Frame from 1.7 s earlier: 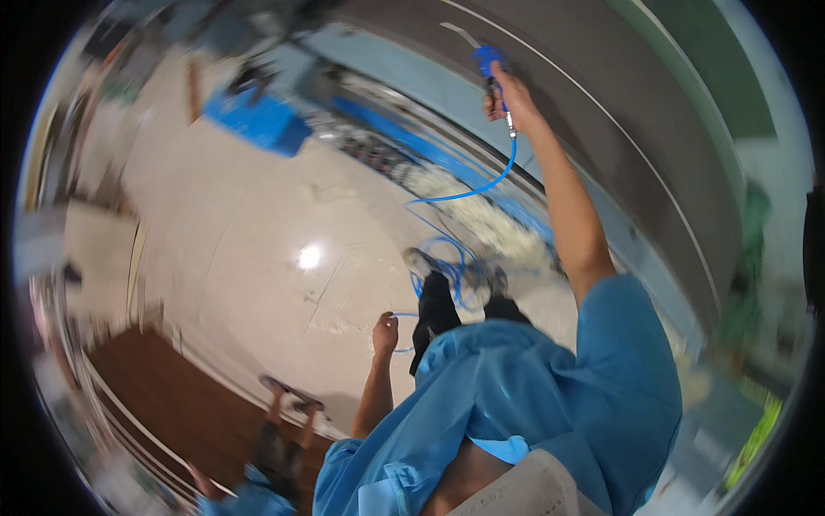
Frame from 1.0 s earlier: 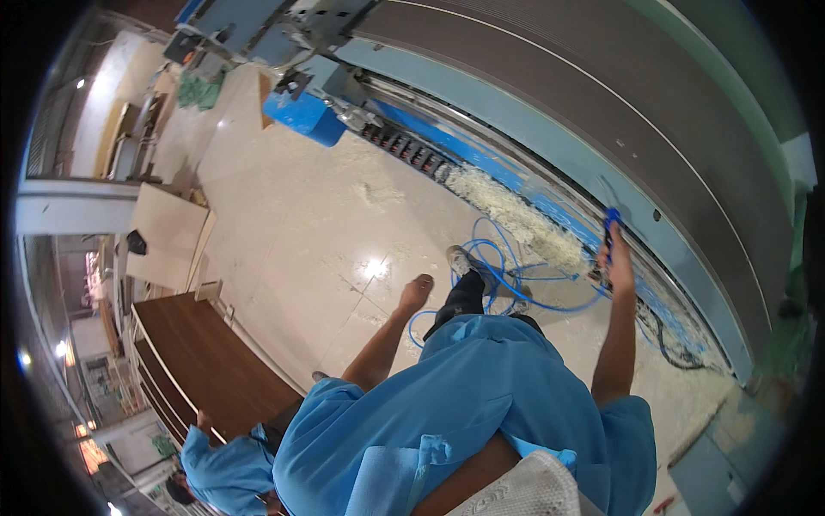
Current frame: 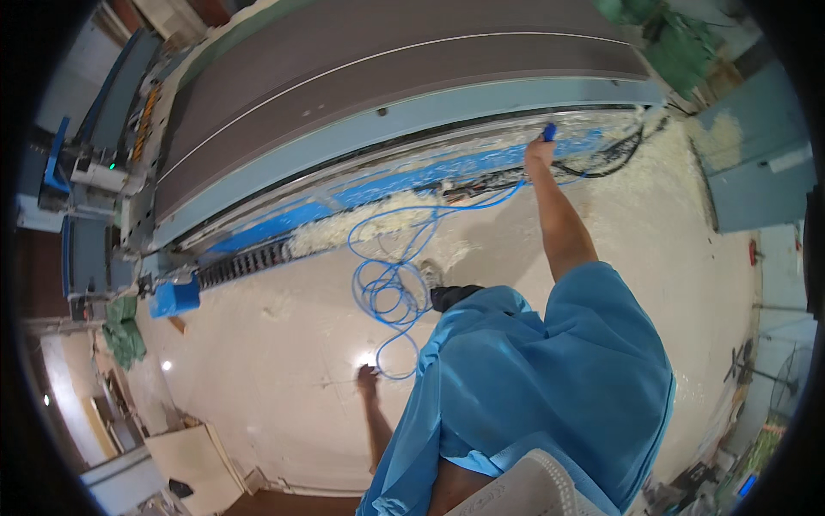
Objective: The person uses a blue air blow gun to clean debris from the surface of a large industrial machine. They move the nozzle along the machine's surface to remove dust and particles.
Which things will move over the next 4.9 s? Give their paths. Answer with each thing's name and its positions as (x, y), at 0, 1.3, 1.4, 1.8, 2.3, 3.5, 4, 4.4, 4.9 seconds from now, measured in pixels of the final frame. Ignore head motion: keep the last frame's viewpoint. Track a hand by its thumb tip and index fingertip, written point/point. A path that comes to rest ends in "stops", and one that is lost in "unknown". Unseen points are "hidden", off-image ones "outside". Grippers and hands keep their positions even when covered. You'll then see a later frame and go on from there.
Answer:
blue air blow gun with hose: (548, 134) (647, 329) (645, 320) (676, 354) (651, 377) (681, 314) (644, 399) (610, 397) (545, 421)
left hand: (375, 368)/(373, 361) (537, 225)/(534, 227) (552, 211)/(548, 213) (610, 203)/(605, 204) (652, 285)/(644, 283) (617, 447)/(613, 447) (636, 451)/(630, 449) (615, 468)/(612, 466) (580, 471)/(577, 468)
right hand: (535, 133)/(542, 143) (650, 325)/(644, 326) (649, 320)/(642, 319) (679, 355)/(667, 353) (654, 378)/(649, 377) (683, 317)/(676, 324) (648, 402)/(647, 392) (618, 401)/(615, 391) (555, 423)/(551, 412)

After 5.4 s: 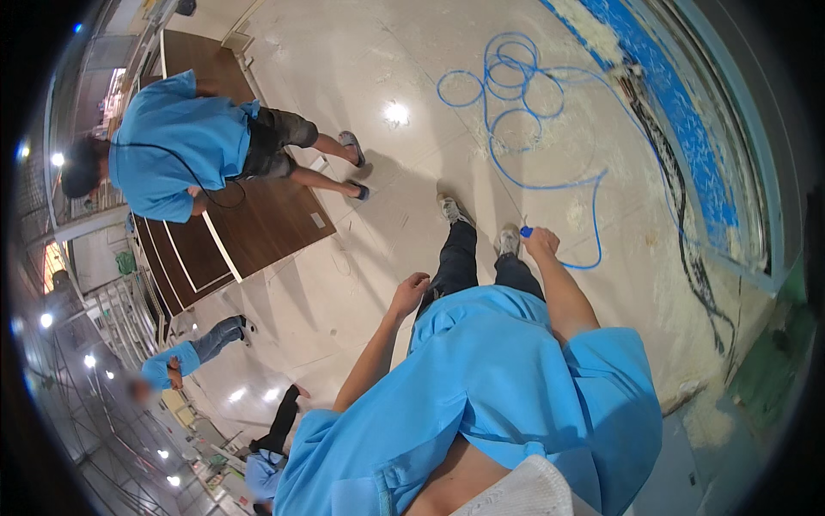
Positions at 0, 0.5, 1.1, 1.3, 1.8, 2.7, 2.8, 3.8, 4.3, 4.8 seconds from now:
blue air blow gun with hose: (526, 232) (395, 167) (363, 69) (349, 41) (322, 5) outside outside outside outside outside
left hand: (425, 280)/(426, 277) (367, 236)/(371, 238) (320, 147)/(325, 151) (302, 117)/(308, 121) (283, 80)/(288, 85) (273, 10)/(278, 13) (273, 9)/(278, 12) outside outside outside
right hand: (517, 238)/(530, 236) (397, 178)/(409, 170) (362, 76)/(374, 70) (348, 46)/(360, 41) (319, 9)/(330, 5) outside outside outside outside outside

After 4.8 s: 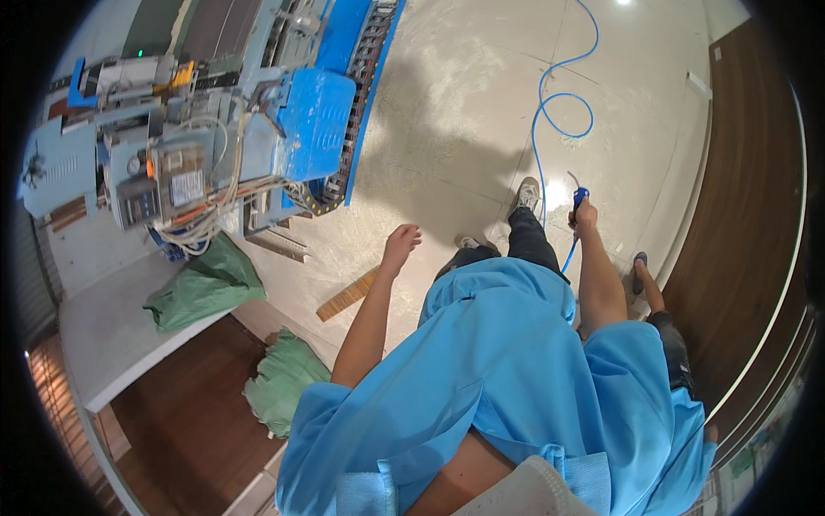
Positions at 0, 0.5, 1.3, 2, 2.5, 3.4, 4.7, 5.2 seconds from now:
blue air blow gun with hose: (580, 199) (610, 130) (613, 41) outside outside hidden hidden hidden
left hand: (412, 229)/(417, 228) (430, 192)/(433, 196) (449, 12)/(452, 21) outside outside unknown
right hand: (585, 194)/(575, 208) (611, 129)/(602, 143) (613, 38)/(609, 52) outside outside unknown

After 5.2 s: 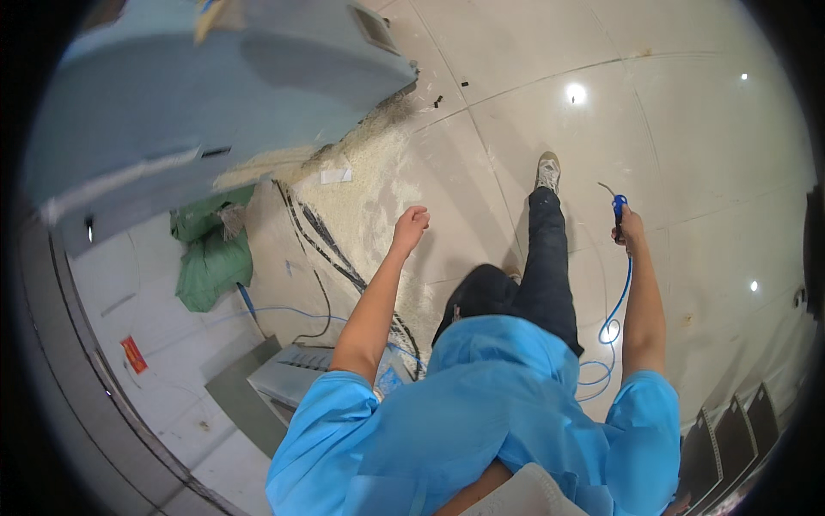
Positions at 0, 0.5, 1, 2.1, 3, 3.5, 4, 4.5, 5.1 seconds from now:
blue air blow gun with hose: (620, 208) (571, 166) (532, 174) (537, 174) (569, 137) (542, 154) (551, 187) (599, 185) (576, 107)
bunch of small black pieces: (438, 101) (438, 101) (452, 114) (469, 94) (468, 171) (464, 249) (433, 274) (200, 117) (180, 25)
left hand: (427, 217)/(426, 212) (448, 117)/(437, 112) (455, 120)/(451, 112) (470, 99)/(465, 94) (483, 129)/(478, 124) (466, 236)/(456, 234) (431, 276)/(417, 264) (139, 133)/(138, 113) (132, 41)/(132, 40)
right hand: (627, 204)/(620, 219) (574, 160)/(578, 176) (538, 171)/(542, 184) (542, 172)/(543, 187) (572, 138)/(565, 152) (548, 149)/(547, 168) (556, 179)/(565, 199) (604, 173)/(605, 200) (578, 95)/(583, 121)

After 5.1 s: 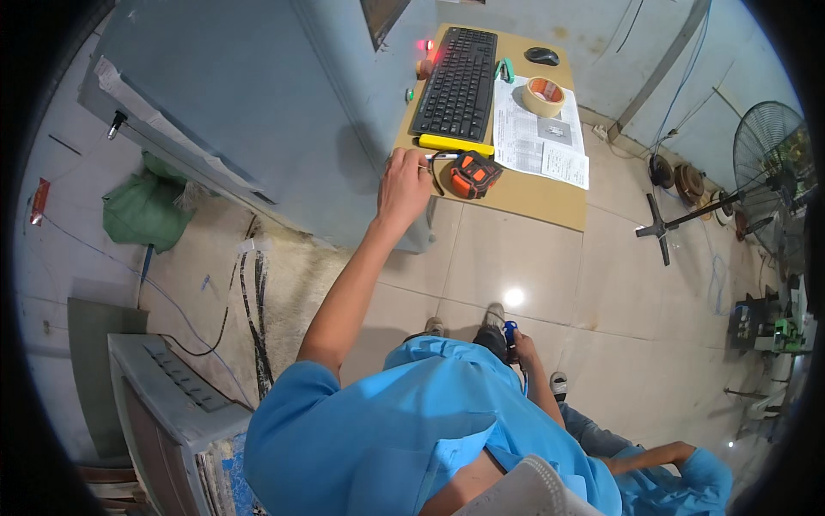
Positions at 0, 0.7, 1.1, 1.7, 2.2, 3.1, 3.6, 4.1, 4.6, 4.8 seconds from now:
blue air blow gun with hose: (511, 332) (549, 293) (611, 249) (644, 171) (585, 237) (452, 318) (413, 426) (385, 394) (318, 503) (282, 480)
bunch of small black pieces: (423, 168) (405, 172) (397, 182) (394, 179) (393, 171) (413, 142) hidden hidden hidden hidden
left hand: (422, 170)/(419, 164) (423, 172)/(418, 150) (424, 171)/(415, 153) (425, 173)/(407, 150) (417, 173)/(399, 155) (453, 405)/(449, 408) (425, 429)/(423, 429) (434, 450)/(436, 448) (422, 476)/(432, 471) (382, 497)/(390, 492)
right hand: (516, 328)/(509, 338) (553, 284)/(548, 299) (602, 245)/(595, 254) (632, 172)/(627, 172) (580, 235)/(576, 247) (453, 325)/(466, 317) (419, 430)/(432, 412) (386, 394)/(390, 377) (319, 508)/(320, 495) (288, 480)/(275, 468)

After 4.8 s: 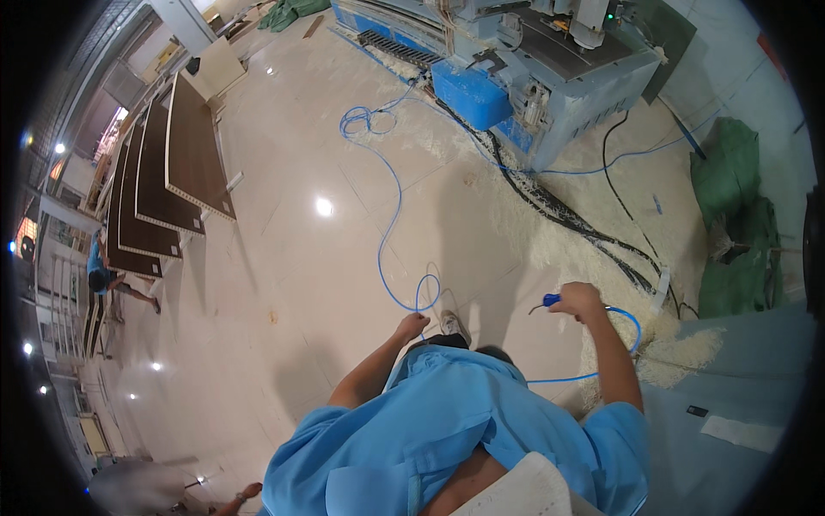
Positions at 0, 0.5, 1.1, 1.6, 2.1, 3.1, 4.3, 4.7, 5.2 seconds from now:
blue air blow gun with hose: (553, 301) (534, 107) (515, 44) (496, 86) (575, 68) (553, 26) (563, 59) (562, 58) (533, 40)
left hand: (427, 319)/(423, 324) (390, 286)/(389, 292) (394, 212)/(395, 218) (382, 220)/(384, 225) (372, 183)/(374, 187) (372, 164)/(373, 168) (381, 152)/(382, 156) stops
right hand: (551, 315)/(571, 311) (528, 113)/(534, 123) (508, 48)/(514, 53) (497, 87)/(508, 90) (565, 67)/(575, 76) (542, 24)/(553, 34) (559, 57)/(557, 64) (559, 58)/(556, 63) (531, 43)/(538, 46)

